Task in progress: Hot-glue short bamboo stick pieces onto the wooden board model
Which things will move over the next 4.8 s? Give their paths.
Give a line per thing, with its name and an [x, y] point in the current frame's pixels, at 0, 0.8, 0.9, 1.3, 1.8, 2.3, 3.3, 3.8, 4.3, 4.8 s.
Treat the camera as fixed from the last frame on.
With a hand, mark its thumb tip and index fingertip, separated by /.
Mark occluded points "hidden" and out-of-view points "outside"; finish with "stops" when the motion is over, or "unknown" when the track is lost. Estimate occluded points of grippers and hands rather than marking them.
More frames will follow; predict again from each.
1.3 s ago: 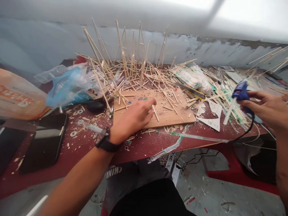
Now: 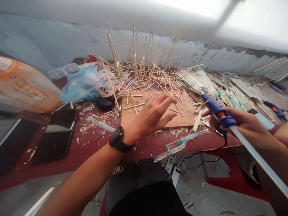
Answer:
blue hot glue gun: [219, 113] [203, 115] [215, 108] [214, 93] [196, 90] [200, 100] [198, 105] stops
short thin bamboo stick piece: hidden hidden hidden hidden [160, 112] [162, 105] [166, 106] stops
left hand: [175, 113]/[177, 107] [172, 114]/[183, 104] [171, 117]/[182, 107] [169, 136]/[177, 125] [155, 112]/[158, 111] [156, 106]/[160, 105] [160, 106]/[164, 105] stops
right hand: [217, 124]/[208, 117] [204, 126]/[197, 117] [211, 117]/[206, 110] [204, 105]/[203, 100] [186, 99]/[185, 99] [185, 107]/[187, 110] [183, 113]/[187, 114] stops

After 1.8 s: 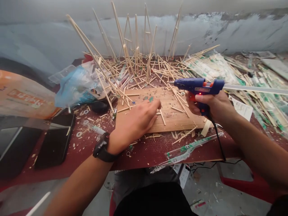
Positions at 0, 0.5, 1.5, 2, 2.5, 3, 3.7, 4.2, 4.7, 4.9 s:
blue hot glue gun: [202, 88] [208, 101] [204, 108] [205, 108] [205, 108] [205, 108] [211, 102] [238, 109] [237, 114] [237, 114]
short thin bamboo stick piece: [158, 113] [159, 107] [163, 108] [163, 108] [163, 108] [163, 108] [162, 106] [161, 106] [157, 99] [156, 99]
left hand: [153, 114]/[157, 113] [153, 107]/[157, 106] [157, 108]/[160, 107] [157, 108]/[161, 107] [157, 108]/[161, 108] [157, 108]/[161, 107] [156, 106]/[157, 105] [155, 105]/[157, 105] [151, 101]/[153, 100] [151, 100]/[151, 99]
right hand: [189, 99]/[190, 97] [190, 108]/[193, 111] [187, 115]/[192, 117] [186, 116]/[194, 119] [186, 116]/[193, 119] [186, 116]/[192, 119] [191, 108]/[196, 109] [226, 112]/[237, 111] [232, 110]/[238, 111] [198, 118]/[198, 115]

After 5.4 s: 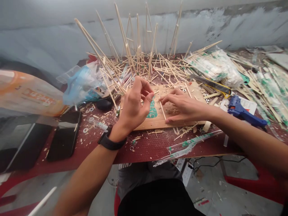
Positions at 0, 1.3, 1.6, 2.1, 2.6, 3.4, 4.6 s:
longer bamboo stick piece: [162, 110] [171, 107] stops
short thin bamboo stick piece: [156, 92] [166, 106] stops
left hand: [151, 94]/[150, 93] [161, 105]/[162, 103] [161, 106]/[162, 104] [164, 108]/[163, 104] stops
right hand: [166, 122]/[161, 107] [172, 121]/[179, 106] [172, 121]/[178, 106] [171, 121]/[178, 106] [171, 121]/[177, 107] [172, 122]/[176, 104] [171, 122]/[175, 106]

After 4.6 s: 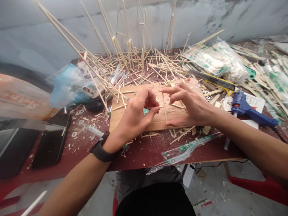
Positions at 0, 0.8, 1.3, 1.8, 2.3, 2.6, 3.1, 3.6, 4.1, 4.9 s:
blue hot glue gun: [245, 107] [245, 107] [250, 106] [254, 106] [285, 87] [211, 92] [208, 102] [209, 102] stops
longer bamboo stick piece: [165, 108] [164, 106] [166, 108] [166, 110] [164, 108] [161, 101] [164, 104] stops
short thin bamboo stick piece: [160, 107] [158, 105] [161, 108] [161, 108] [160, 106] [156, 102] [159, 104] stops
left hand: [156, 108]/[155, 104] [155, 106]/[152, 102] [157, 108]/[155, 104] [157, 108]/[155, 106] [156, 106]/[152, 102] [154, 105]/[147, 100] [155, 106]/[150, 101] stops
right hand: [165, 124]/[169, 106] [246, 72]/[261, 65] unknown

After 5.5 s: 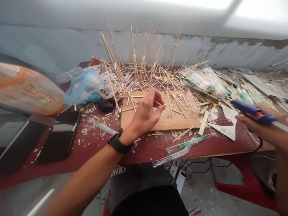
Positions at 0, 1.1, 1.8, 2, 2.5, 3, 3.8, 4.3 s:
blue hot glue gun: [254, 113] [230, 118] stops
longer bamboo stick piece: [170, 105] [167, 104] [170, 107] [170, 108] [171, 110] stops
short thin bamboo stick piece: [166, 105] [163, 103] [166, 107] [167, 108] [168, 110] stops
short thin bamboo stick piece: [177, 112] [175, 110] [179, 105] [177, 107] [176, 110] stops
left hand: [163, 106]/[160, 103] [159, 104]/[157, 101] [162, 107]/[163, 105] [162, 108]/[164, 106] [163, 110]/[165, 108] [164, 111]/[166, 109] stops
right hand: [228, 115]/[244, 117] [175, 109]/[177, 113] [180, 106]/[179, 109] [179, 109]/[178, 112] [178, 111]/[178, 113] stops

